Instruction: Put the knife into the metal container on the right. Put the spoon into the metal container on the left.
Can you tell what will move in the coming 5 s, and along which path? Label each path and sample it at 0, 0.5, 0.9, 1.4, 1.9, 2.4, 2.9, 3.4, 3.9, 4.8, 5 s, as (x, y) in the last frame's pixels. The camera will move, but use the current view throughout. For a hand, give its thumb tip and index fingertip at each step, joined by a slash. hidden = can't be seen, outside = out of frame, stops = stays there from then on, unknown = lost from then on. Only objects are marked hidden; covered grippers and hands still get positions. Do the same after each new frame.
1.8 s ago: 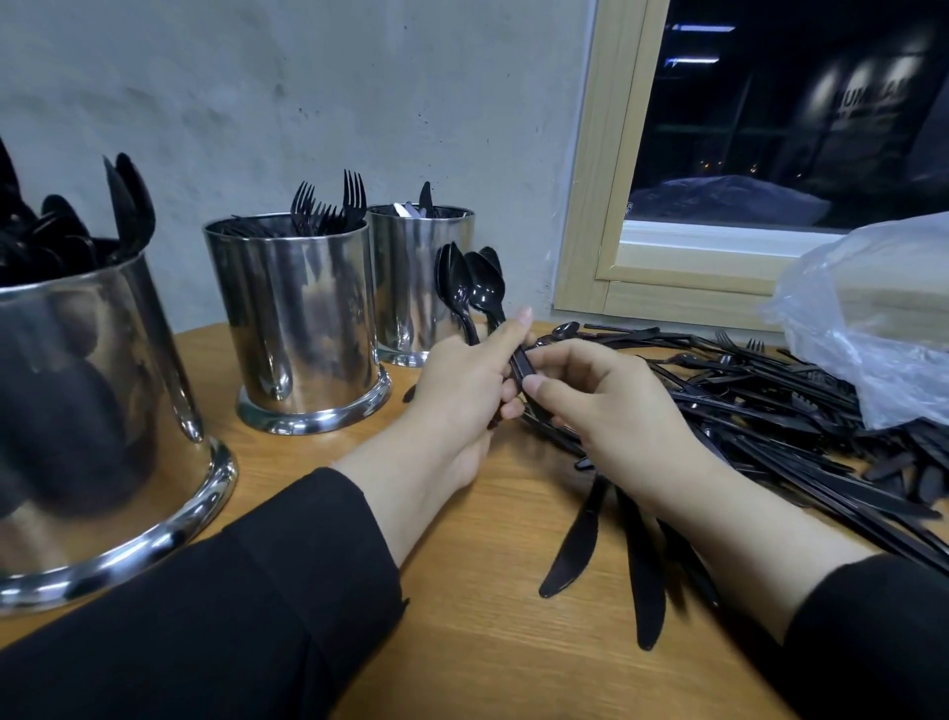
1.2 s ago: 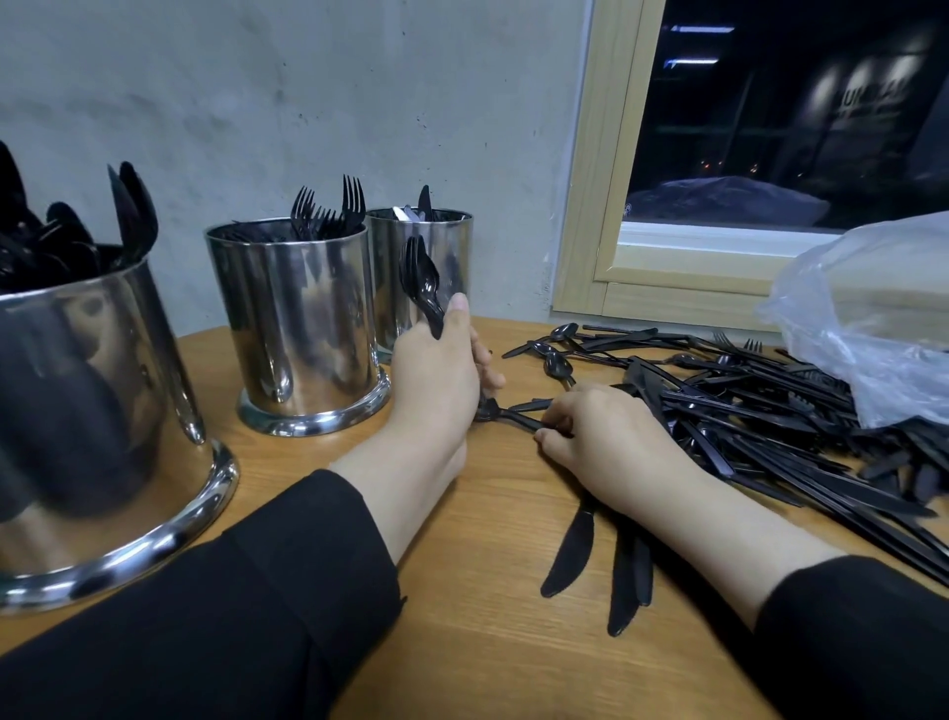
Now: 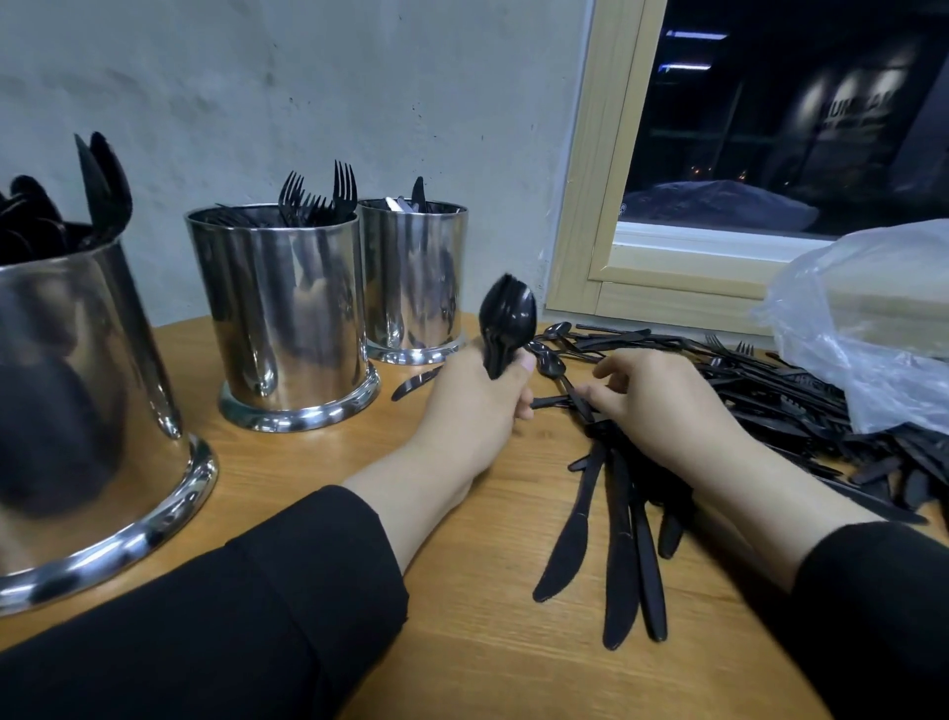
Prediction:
bunch of black plastic spoons: (504, 330) (481, 328) (448, 316) (440, 298) (544, 358) (547, 325) outside outside hidden hidden hidden
black plastic spoon: (571, 392) (574, 390) (532, 293) hidden hidden hidden hidden hidden hidden hidden hidden
bunch of black plastic knives: (580, 517) (580, 517) (580, 517) (580, 517) (580, 517) (580, 517) (580, 517) (580, 517) (580, 517) (606, 540) (602, 543)
left hand: (524, 350)/(532, 364) (518, 338)/(519, 377) (492, 306)/(506, 344) (474, 302)/(490, 336) (556, 404)/(548, 416) (530, 382)/(523, 389) outside outside outside (665, 523)/(572, 486) (654, 517)/(595, 502)
right hand: (576, 382)/(595, 373) (577, 400)/(575, 382) (569, 316)/(553, 305) (511, 360)/(502, 347) (513, 342)/(537, 301) (540, 254)/(562, 252) outside outside (224, 65)/(246, 85) (656, 488)/(622, 459) (661, 488)/(627, 466)

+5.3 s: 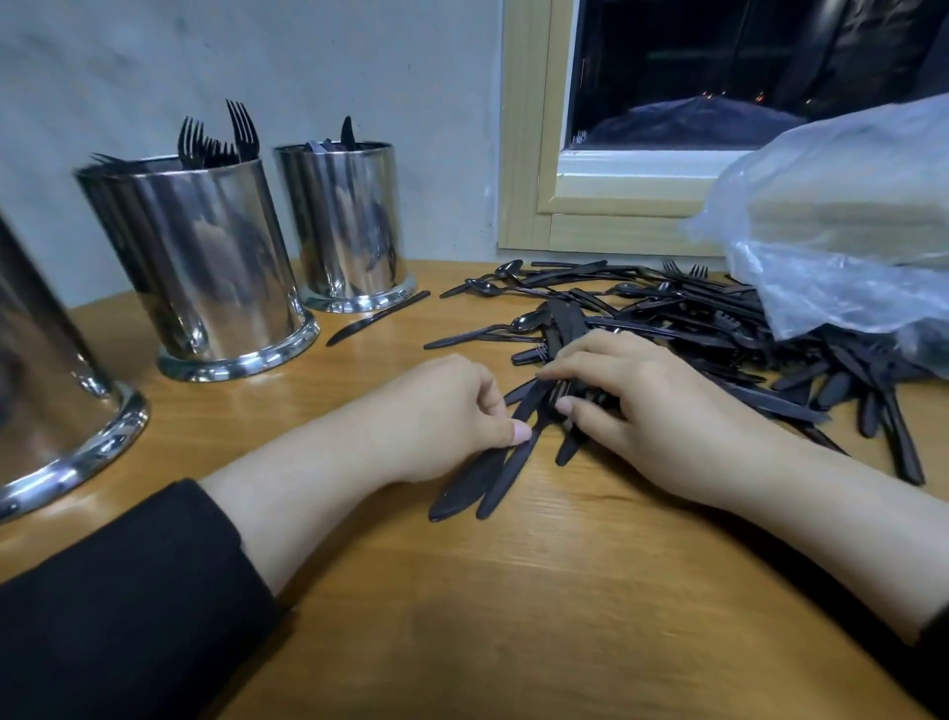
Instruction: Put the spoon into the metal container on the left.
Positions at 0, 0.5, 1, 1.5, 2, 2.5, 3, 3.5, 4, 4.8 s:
bunch of black plastic knives: (492, 453) (522, 365) (524, 313) (465, 257) (466, 266) (464, 262) (448, 259) (402, 254) (344, 219) (416, 283)
black plastic fork: (522, 453) (503, 434) stops
left hand: (538, 423)/(502, 432) (520, 374)/(496, 391) (513, 286)/(487, 242) (481, 246)/(510, 274) (472, 281)/(504, 285) (473, 284)/(505, 285) (476, 264)/(500, 291) (439, 239)/(451, 280) (358, 217)/(384, 258) (458, 263)/(479, 315)
right hand: (557, 402)/(536, 374) (629, 334)/(624, 350) (589, 342)/(589, 353) (573, 327)/(579, 344) (561, 353)/(581, 356) (592, 334)/(575, 320) (551, 297)/(526, 286) (496, 346)/(471, 342) (561, 307)/(562, 300) (535, 307)/(515, 289)

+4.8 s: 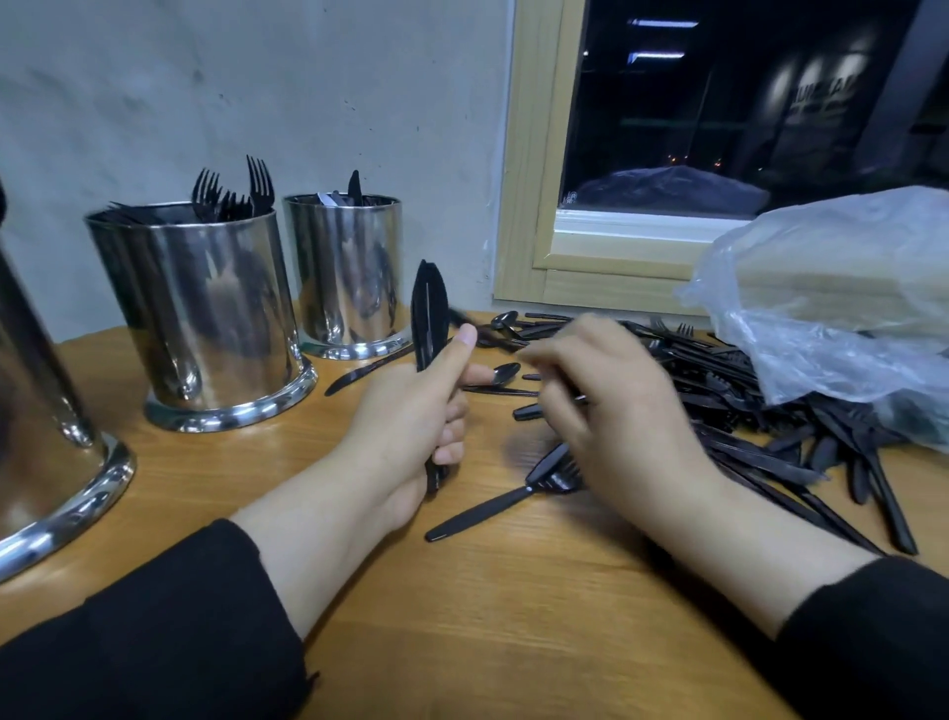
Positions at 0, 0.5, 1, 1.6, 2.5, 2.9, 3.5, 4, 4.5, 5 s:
bunch of black plastic knives: (430, 341) (436, 327) (447, 339) (445, 346) (484, 359) (479, 352) (467, 347) (493, 353) (488, 352) (476, 342)
black plastic spoon: hidden hidden hidden hidden hidden hidden (506, 388) (541, 376) (543, 365) (530, 353)
small bunch of black plastic spoons: hidden hidden hidden hidden hidden hidden (644, 484) (642, 484) (607, 440) (622, 386)
black plastic fork: (507, 499) (507, 499) (507, 499) (507, 499) (515, 498) (464, 492) stops
left hand: (474, 325)/(490, 374) (465, 334)/(482, 360) (480, 345)/(492, 385) (477, 339)/(488, 379) (516, 372)/(502, 421) (515, 370)/(520, 417) (508, 356)/(519, 380) (533, 371)/(545, 381) (531, 366)/(528, 392) (517, 350)/(525, 379)
right hand: (549, 370)/(529, 352) (615, 384)/(621, 391) (657, 374)/(634, 354) (553, 422)/(541, 368) (575, 454)/(544, 440) (595, 414)/(569, 393) (655, 359)/(628, 348) (612, 426)/(617, 409) (659, 378)/(659, 391) (705, 318)/(699, 328)

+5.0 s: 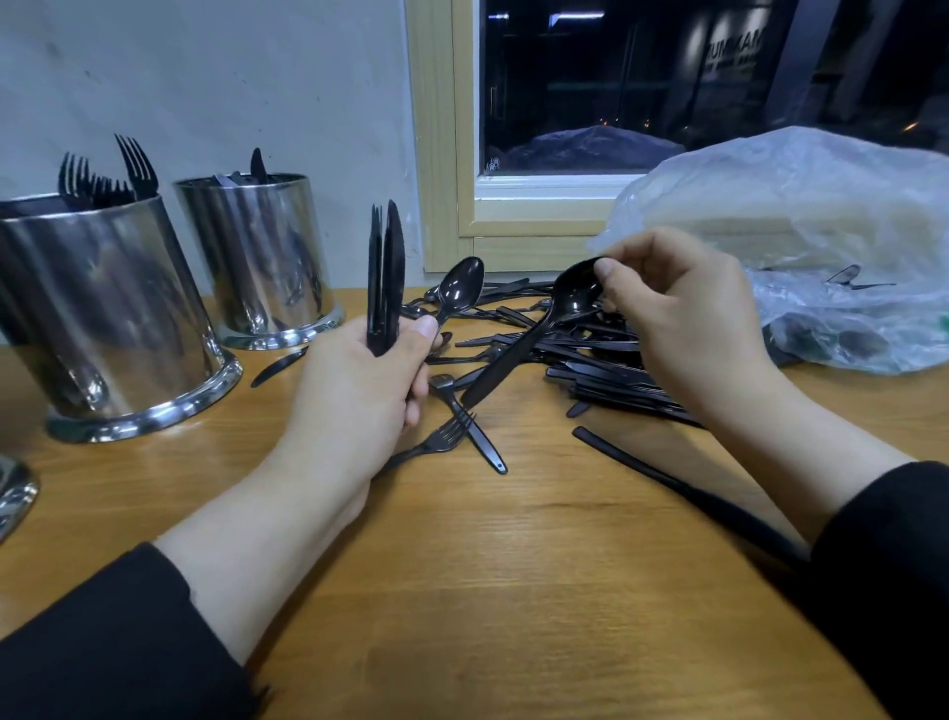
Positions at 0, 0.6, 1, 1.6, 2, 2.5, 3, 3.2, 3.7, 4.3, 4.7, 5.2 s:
bunch of black plastic knives: (384, 309) (464, 339) (310, 284) (257, 281) (284, 287) (368, 317) (357, 310) (351, 306) (343, 300) (306, 296) (344, 327) (275, 295)
black plastic spoon: (442, 315) (404, 339) (379, 356) (385, 361) (386, 359) hidden hidden hidden hidden hidden hidden hidden
small bunch of black plastic spoons: (531, 336) (512, 361) (346, 268) (280, 272) (312, 280) (421, 315) (400, 307) (394, 301) (385, 294) (345, 295) (400, 325) (300, 286)
black plastic spoon: hidden hidden hidden hidden (457, 361) (457, 361) (457, 361) (456, 365) (452, 363) (412, 331) hidden hidden
left hand: (426, 313)/(439, 341) (505, 365)/(510, 391) (346, 295)/(357, 276) (284, 292)/(306, 300) (305, 304)/(324, 306) (397, 338)/(409, 327) (383, 330)/(389, 318) (377, 326)/(384, 314) (369, 319)/(377, 317) (334, 324)/(347, 318) (386, 333)/(399, 334) (303, 310)/(311, 300)
right hand: (603, 262)/(598, 273) (561, 295)/(561, 305) (530, 318)/(522, 316) (429, 331)/(435, 326) (437, 290)/(428, 291) (468, 269)/(462, 239) (484, 350)/(488, 347) (479, 358)/(480, 341) (474, 368)/(467, 353) (456, 306)/(451, 301) (453, 303)/(449, 301) (449, 290)/(444, 289)

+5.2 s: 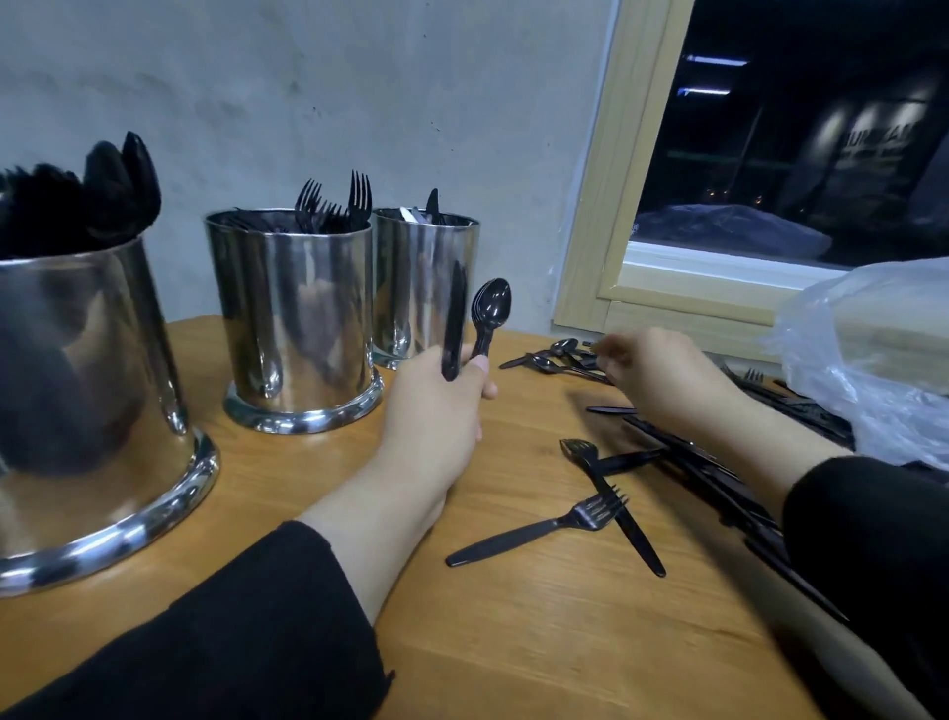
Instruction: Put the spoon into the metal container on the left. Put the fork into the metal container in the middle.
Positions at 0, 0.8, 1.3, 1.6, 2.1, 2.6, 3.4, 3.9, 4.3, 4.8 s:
bunch of black plastic knives: (454, 334) (446, 326) (431, 313) (435, 314) (375, 301) outside outside hidden (376, 216) (515, 85)
small bunch of black plastic spoons: (485, 333) (481, 320) (470, 309) (498, 307) (474, 291) outside outside hidden hidden hidden
black plastic spoon: (531, 358) (522, 363) (495, 298) hidden hidden hidden hidden hidden hidden hidden
left hand: (477, 353)/(483, 345) (477, 349)/(497, 360) (464, 334)/(480, 334) (481, 328)/(491, 321) (455, 298)/(471, 315) outside/(37, 274) outside (19, 454)/outside (445, 307)/(425, 391) (426, 312)/(442, 289)
right hand: (603, 356)/(593, 353) (542, 359)/(530, 363) (517, 244)/(524, 249) (509, 246)/(519, 259) (482, 235)/(455, 214) outside outside outside (443, 161)/(457, 233) (536, 45)/(530, 64)

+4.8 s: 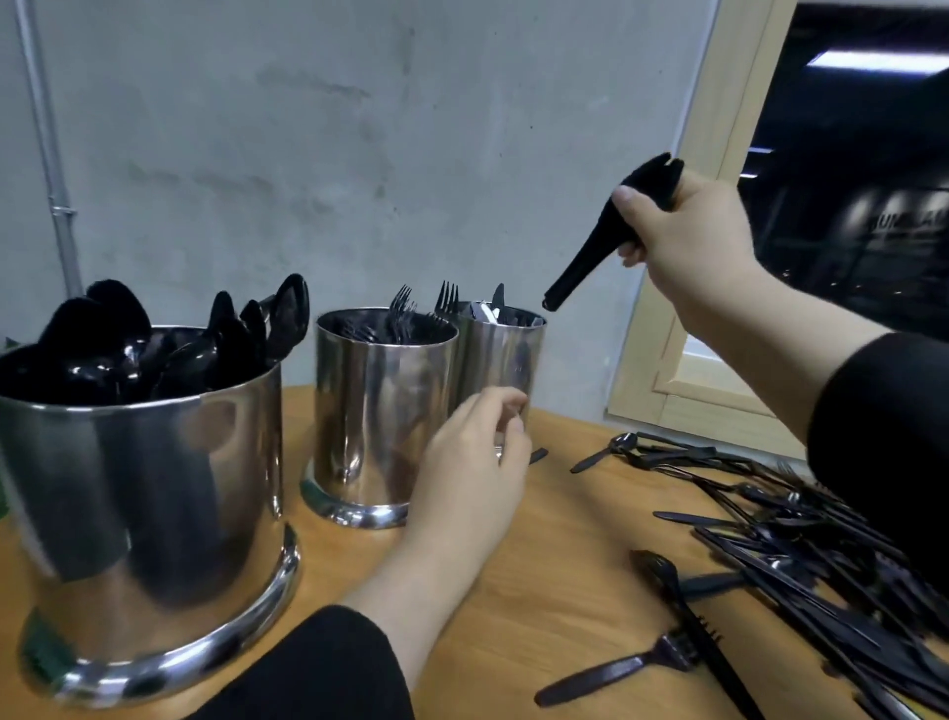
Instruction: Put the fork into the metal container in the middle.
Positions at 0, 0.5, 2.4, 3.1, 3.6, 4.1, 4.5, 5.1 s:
bunch of black plastic knives: (611, 230) (512, 303) (570, 325) stops
bunch of black plastic forks: hidden hidden (655, 539) (721, 543) (743, 519) (775, 578) (778, 560) (746, 515)
clear plastic bag: (879, 460) (879, 460) (879, 460) (879, 460) (879, 460) outside outside outside
left hand: (510, 420)/(525, 398) (509, 439)/(526, 421) (673, 508)/(709, 550) (753, 557)/(754, 578) (753, 528)/(785, 543) (803, 595)/(811, 630) (793, 576)/(817, 608) (757, 537)/(782, 565)
right hand: (625, 192)/(617, 205) (521, 284)/(562, 283) (758, 616)/(759, 590) (934, 673)/(947, 666) outside/(934, 573) (932, 535)/(910, 528) (913, 593)/(857, 543) outside/(931, 524)

